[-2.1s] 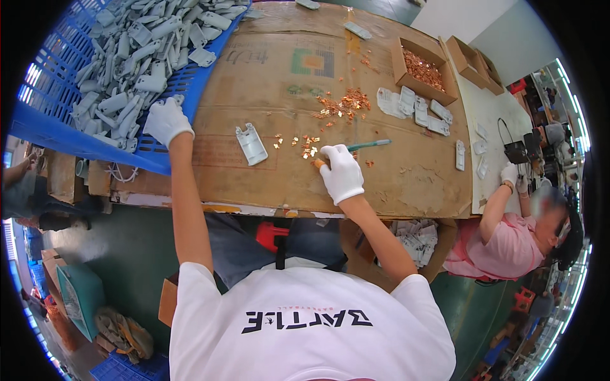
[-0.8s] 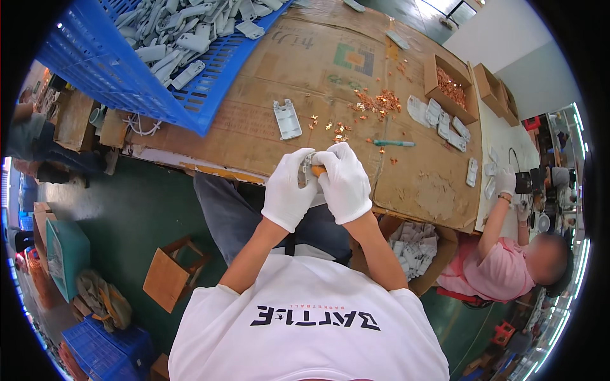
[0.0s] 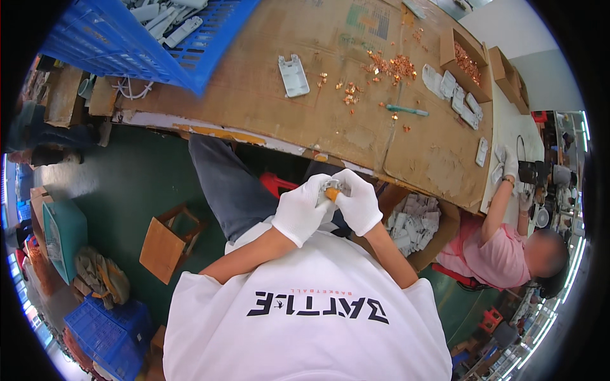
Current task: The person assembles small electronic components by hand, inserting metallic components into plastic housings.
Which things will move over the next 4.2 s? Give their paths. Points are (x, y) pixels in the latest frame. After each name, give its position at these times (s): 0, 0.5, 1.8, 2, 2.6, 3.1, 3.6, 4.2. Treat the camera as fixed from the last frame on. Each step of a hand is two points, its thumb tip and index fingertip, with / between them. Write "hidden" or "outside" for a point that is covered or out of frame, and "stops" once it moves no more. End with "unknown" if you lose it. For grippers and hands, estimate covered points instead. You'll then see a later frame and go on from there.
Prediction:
grey plastic housing: (327, 190) (334, 211) (325, 221) (327, 209) (477, 145) stops
grey plastic housing: outside outside outside outside outside (263, 31) (269, 23) (365, 112)
left hand: (325, 198)/(327, 179) (328, 215)/(332, 203) (325, 213)/(325, 209) (326, 202)/(329, 192) (261, 2)/outside (258, 47)/(262, 46) (276, 28)/(276, 18) (352, 118)/(343, 101)
right hand: (331, 190)/(332, 183) (335, 216)/(338, 209) (326, 226)/(329, 218) (339, 210)/(340, 201) (430, 117)/(435, 107) (347, 104)/(345, 99) (352, 100)/(353, 96) (372, 133)/(376, 119)

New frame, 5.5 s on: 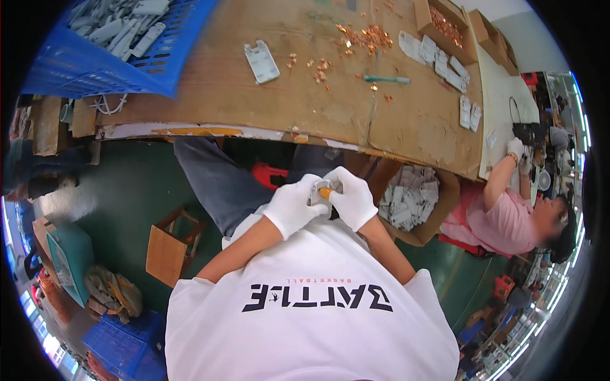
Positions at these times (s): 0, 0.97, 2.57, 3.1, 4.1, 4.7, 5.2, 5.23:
grey plastic housing: (322, 193) (380, 168) (474, 112) (474, 112) (474, 112) hidden hidden hidden
grey plastic housing: hidden hidden (242, 39) (305, 88) (323, 172) (328, 172) (396, 145) (401, 143)
left hand: (321, 202)/(317, 185) (316, 143)/(317, 121) (241, 42)/(235, 37) (308, 90)/(301, 65) (327, 179)/(318, 168) (315, 178)/(314, 169) (330, 137)/(324, 120) (331, 137)/(322, 115)
right hand: (325, 190)/(326, 182) (388, 155)/(386, 146) (372, 98)/(372, 95) (336, 96)/(334, 81) (323, 171)/(326, 166) (326, 175)/(316, 161) (337, 135)/(343, 111) (349, 132)/(359, 104)

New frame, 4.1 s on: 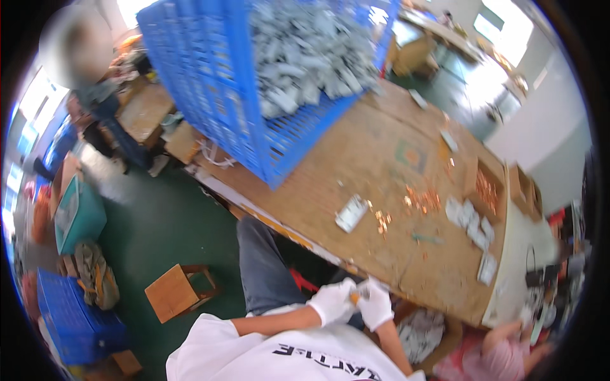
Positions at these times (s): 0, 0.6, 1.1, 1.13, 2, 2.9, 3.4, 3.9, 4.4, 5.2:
grey plastic housing: (487, 268) hidden hidden hidden (494, 256) hidden hidden hidden hidden hidden
grey plastic housing: (355, 295) (356, 297) (418, 288) (421, 287) (491, 265) hidden hidden hidden hidden hidden
grey plastic housing: (482, 238) (482, 238) (482, 238) (482, 238) (482, 238) (482, 242) (474, 235) (360, 241) (349, 239) (352, 240)
left hand: (356, 302)/(352, 291) (345, 298)/(347, 291) (372, 271)/(371, 257) (373, 271)/(372, 252) (304, 173)/(305, 165) (338, 199)/(345, 189) (359, 239)/(363, 235) (355, 231)/(357, 222) (343, 243)/(343, 224) (346, 244)/(346, 224)
right hand: (355, 295)/(358, 292) (353, 299)/(349, 286) (375, 270)/(387, 253) (385, 270)/(400, 250) (482, 263)/(492, 266) (466, 247)/(474, 247) (455, 244)/(459, 236) (415, 216)/(411, 204) (410, 212)/(408, 207) (393, 217)/(392, 210)

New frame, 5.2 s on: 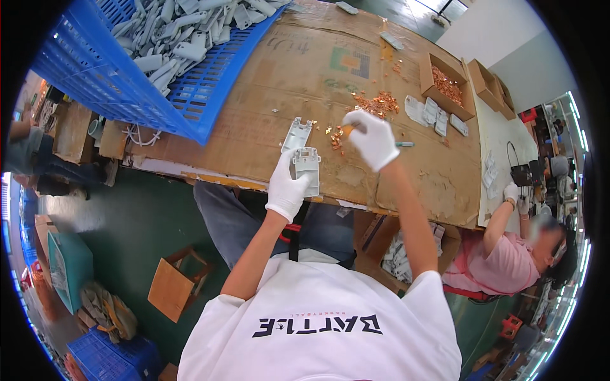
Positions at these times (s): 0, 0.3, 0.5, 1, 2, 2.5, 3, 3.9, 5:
grey plastic housing: (307, 170) (302, 168) (308, 176) (323, 252) (321, 256) (320, 248) (325, 254) (318, 250) (453, 159)
left hand: (307, 176)/(301, 154) (307, 173)/(298, 157) (310, 181)/(304, 167) (323, 259)/(315, 247) (316, 253)/(316, 248) (316, 251)/(321, 242) (319, 258)/(323, 247) (321, 255)/(320, 246) (413, 181)/(407, 146)
right hand: (351, 133)/(347, 125) (312, 167)/(310, 161) (314, 171)/(313, 162) (325, 251)/(323, 244) (321, 259)/(320, 243) (326, 253)/(329, 228) (334, 265)/(325, 256) (326, 264)/(322, 257) (449, 166)/(454, 162)

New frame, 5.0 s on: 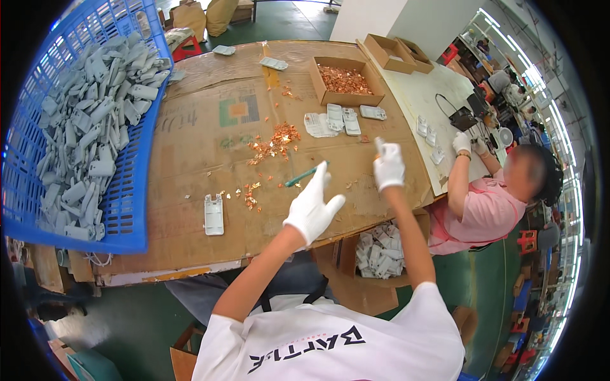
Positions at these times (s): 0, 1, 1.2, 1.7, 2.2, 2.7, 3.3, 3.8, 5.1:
grey plastic housing: (373, 112) (259, 226) (256, 233) (257, 231) (257, 219) (279, 229) (291, 222) (303, 213) (409, 144)
grey plastic housing: (351, 121) (351, 121) (351, 121) (351, 121) (351, 121) (351, 121) (351, 121) (351, 121) (358, 136)
left hand: (338, 200)/(319, 168) (261, 229)/(253, 206) (258, 237)/(242, 210) (249, 242)/(231, 210) (255, 226)/(238, 206) (275, 240)/(265, 221) (288, 216)/(283, 210) (301, 207)/(300, 201) (272, 226)/(274, 216)
right hand: (378, 157)/(381, 151) (288, 202)/(282, 194) (287, 161)/(286, 151) (278, 159)/(274, 158) (256, 223)/(250, 217) (276, 230)/(272, 221) (302, 220)/(293, 208) (310, 213)/(305, 203) (359, 153)/(365, 146)

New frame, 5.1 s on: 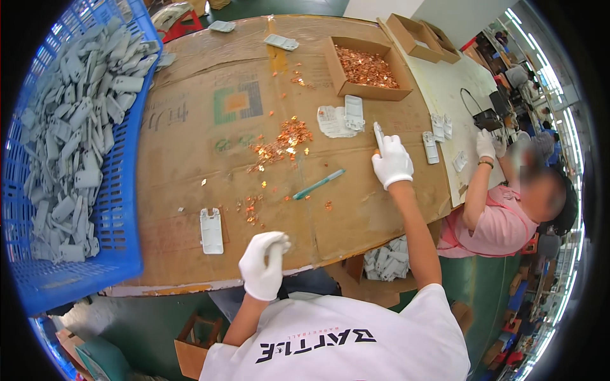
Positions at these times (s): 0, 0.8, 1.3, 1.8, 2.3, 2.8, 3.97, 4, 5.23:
grey plastic housing: (378, 136) (242, 258) (247, 246) (252, 234) (262, 216) (259, 233) (297, 304) (297, 304) (292, 303)
left hand: (276, 244)/(279, 235) (243, 248)/(229, 224) (249, 243)/(237, 217) (252, 225)/(241, 203) (258, 207)/(245, 186) (258, 229)/(256, 210) (299, 301)/(300, 296) (298, 301)/(300, 296) (286, 291)/(292, 282)
right hand: (376, 153)/(383, 146) (291, 152)/(286, 150) (295, 148)/(292, 148) (290, 145)/(285, 145) (271, 198)/(264, 193) (266, 224)/(270, 208) (294, 299)/(294, 292) (294, 300)/(293, 292) (292, 294)/(290, 282)

